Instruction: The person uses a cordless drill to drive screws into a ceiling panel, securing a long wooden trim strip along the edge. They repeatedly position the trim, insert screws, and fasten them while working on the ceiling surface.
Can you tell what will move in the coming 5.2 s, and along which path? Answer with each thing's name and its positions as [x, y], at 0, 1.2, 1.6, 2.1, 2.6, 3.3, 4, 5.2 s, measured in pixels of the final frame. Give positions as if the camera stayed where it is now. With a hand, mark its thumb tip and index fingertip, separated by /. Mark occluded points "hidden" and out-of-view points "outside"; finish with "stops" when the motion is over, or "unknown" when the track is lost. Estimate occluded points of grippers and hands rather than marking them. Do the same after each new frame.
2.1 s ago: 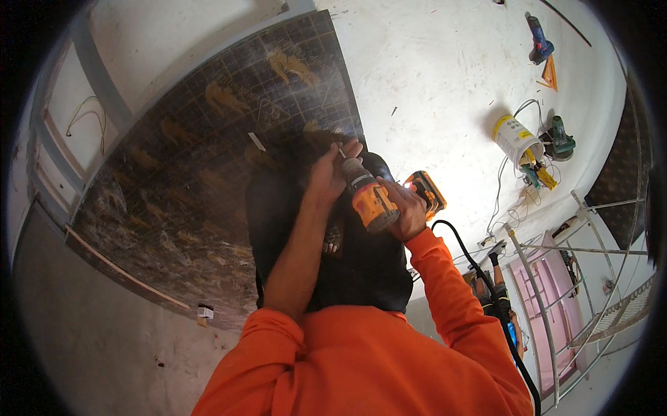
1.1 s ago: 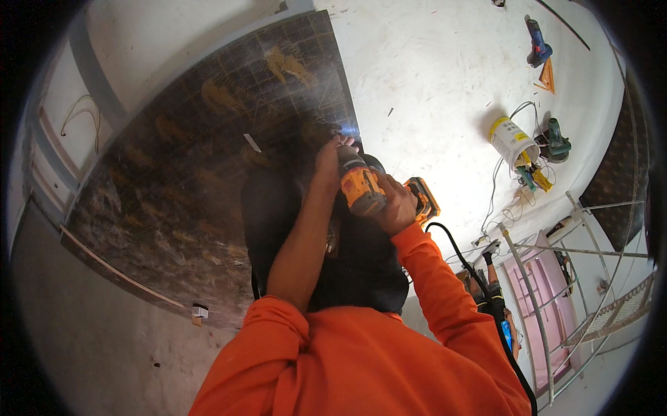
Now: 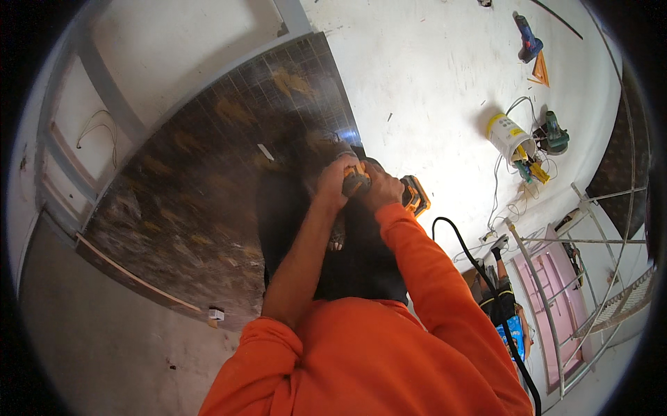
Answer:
orange and black cordless drill: [357, 180] [351, 169] [352, 172] [350, 171] [350, 172] [350, 170] [347, 146] [364, 238]
left hand: [353, 157]/[358, 159] [342, 152]/[350, 153] [341, 154]/[350, 154] [338, 155]/[346, 154] [337, 155]/[345, 155] [337, 153]/[346, 151] [325, 138]/[343, 135] [313, 147]/[312, 141]
right hand: [353, 186]/[361, 163] [355, 178]/[359, 156] [361, 177]/[362, 157] [365, 169]/[361, 154] [366, 168]/[362, 153] [369, 166]/[363, 151] [358, 145]/[359, 136] [368, 241]/[370, 221]

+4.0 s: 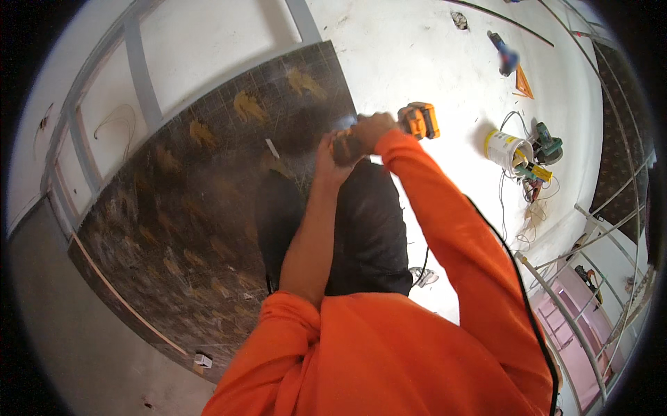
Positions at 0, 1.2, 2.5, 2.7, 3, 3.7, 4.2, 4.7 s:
orange and black cordless drill: [352, 141] [372, 237] [312, 324] [283, 335] [272, 366] [172, 279] [146, 244] [107, 246]
left hand: [332, 131]/[348, 130] [319, 157]/[318, 150] [208, 216]/[199, 205] [213, 213]/[205, 201] [219, 209]/[213, 198] [146, 269]/[148, 268] [145, 269]/[140, 264] [144, 247]/[136, 244]
right hand: [363, 139]/[364, 133] [376, 242]/[378, 215] [312, 324]/[316, 312] [284, 337]/[287, 325] [271, 364]/[275, 356] [182, 288]/[161, 266] [151, 251]/[141, 237] [108, 236]/[112, 226]

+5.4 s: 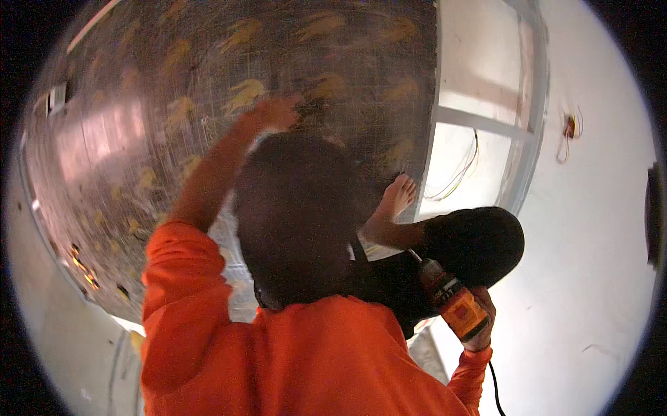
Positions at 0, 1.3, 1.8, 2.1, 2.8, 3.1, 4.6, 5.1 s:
orange and black cordless drill: [460, 308] [456, 162] [489, 223] [459, 284] [466, 213] [500, 69] [567, 16] hidden
long wooden trim strip: [94, 23] [94, 23] [94, 23] [94, 23] [94, 23] [94, 23] outside outside
left hand: [296, 116]/[306, 98] [236, 118]/[214, 100] [241, 118]/[225, 102] [240, 124]/[220, 105] [214, 150]/[199, 136] [234, 121]/[232, 112] [224, 2]/outside [225, 2]/outside
right hand: [444, 316]/[462, 290] [459, 193]/[455, 163] [464, 252]/[478, 211] [439, 312]/[471, 262] [485, 239]/[485, 188] [534, 105]/[508, 62] [576, 18]/[558, 18] unknown

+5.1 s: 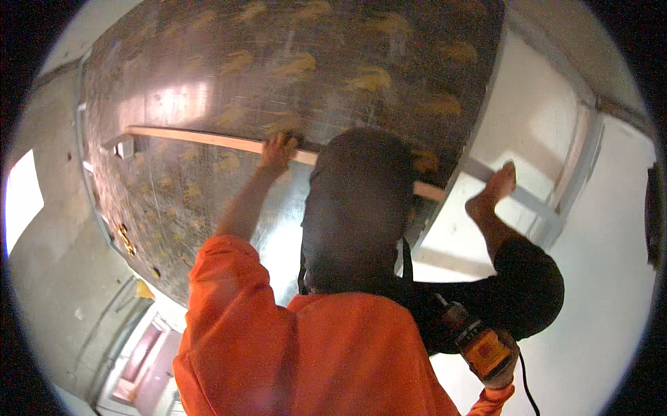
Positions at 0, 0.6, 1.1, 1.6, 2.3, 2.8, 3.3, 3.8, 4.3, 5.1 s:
orange and black cordless drill: [484, 349] [610, 295] [516, 135] [495, 128] [459, 160] [425, 173] [465, 188] [475, 166] [487, 153] [448, 170]
long wooden trim strip: [266, 149] [245, 157] [250, 171] [236, 191] [247, 221] stops
left hand: [286, 156]/[292, 143] [207, 152]/[205, 152] [331, 160]/[328, 163] [278, 167]/[278, 180] [346, 244]/[340, 237] [404, 232]/[412, 227] [356, 240]/[364, 242] [394, 204]/[386, 208] [338, 278]/[333, 282] [332, 281]/[330, 282]
right hand: [467, 354]/[485, 331] [614, 300]/[617, 252] [504, 135]/[499, 98] [480, 129]/[469, 102] [455, 170]/[422, 149] [448, 190]/[423, 165] [477, 187]/[440, 185] [489, 164]/[451, 159] [496, 164]/[468, 135] [465, 159]/[425, 157]

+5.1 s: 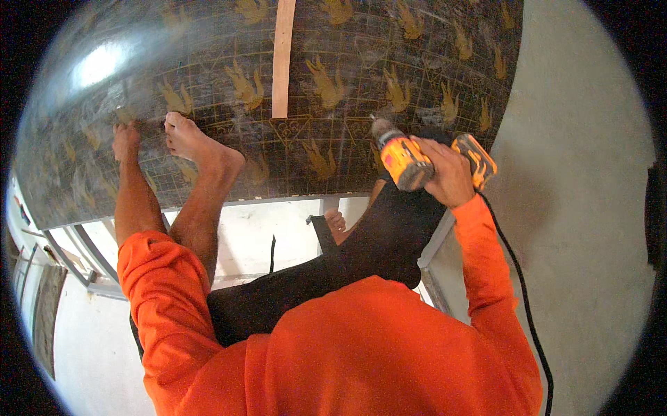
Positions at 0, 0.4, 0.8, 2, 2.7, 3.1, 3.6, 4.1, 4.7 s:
orange and black cordless drill: [409, 162] [385, 129] [391, 121] [391, 141] [385, 113] [383, 138] [384, 121] [395, 112] [366, 125]
small screw: hidden hidden hidden [331, 99] [331, 66] [348, 98] hidden hidden hidden
left hand: [128, 123]/[124, 123] [132, 123]/[126, 122] [146, 125]/[140, 121] [324, 96]/[335, 96] [324, 64]/[336, 63] [345, 96]/[356, 98] [348, 91]/[357, 92] [358, 86]/[366, 84] [336, 92]/[353, 95]
right hand: [425, 172]/[416, 139] [403, 139]/[388, 106] [402, 129]/[395, 103] [401, 150]/[390, 113] [391, 124]/[389, 86] [394, 146]/[389, 113] [390, 133]/[388, 102] [399, 127]/[396, 102] [377, 138]/[381, 104]

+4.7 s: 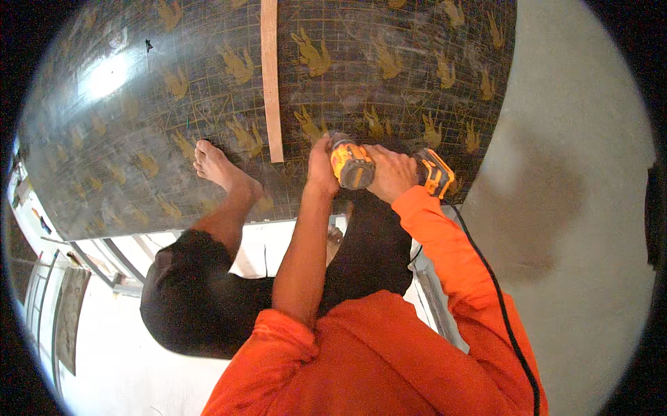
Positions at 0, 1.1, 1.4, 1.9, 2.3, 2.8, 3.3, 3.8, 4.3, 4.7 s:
left hand: [330, 135]/[345, 136] [342, 151]/[351, 154] [341, 150]/[351, 154] [339, 151]/[349, 153] [339, 150]/[348, 154] [340, 150]/[349, 152] [341, 151]/[350, 152] [337, 153]/[348, 151] [339, 158]/[348, 155] [341, 152]/[350, 148]
right hand: [363, 178]/[367, 147] [366, 184]/[363, 153] [368, 184]/[363, 154] [367, 179]/[363, 156] [370, 175]/[363, 153] [371, 175]/[366, 156] [372, 170]/[366, 155] [374, 171]/[366, 155] [372, 170]/[366, 158] [370, 166]/[363, 150]

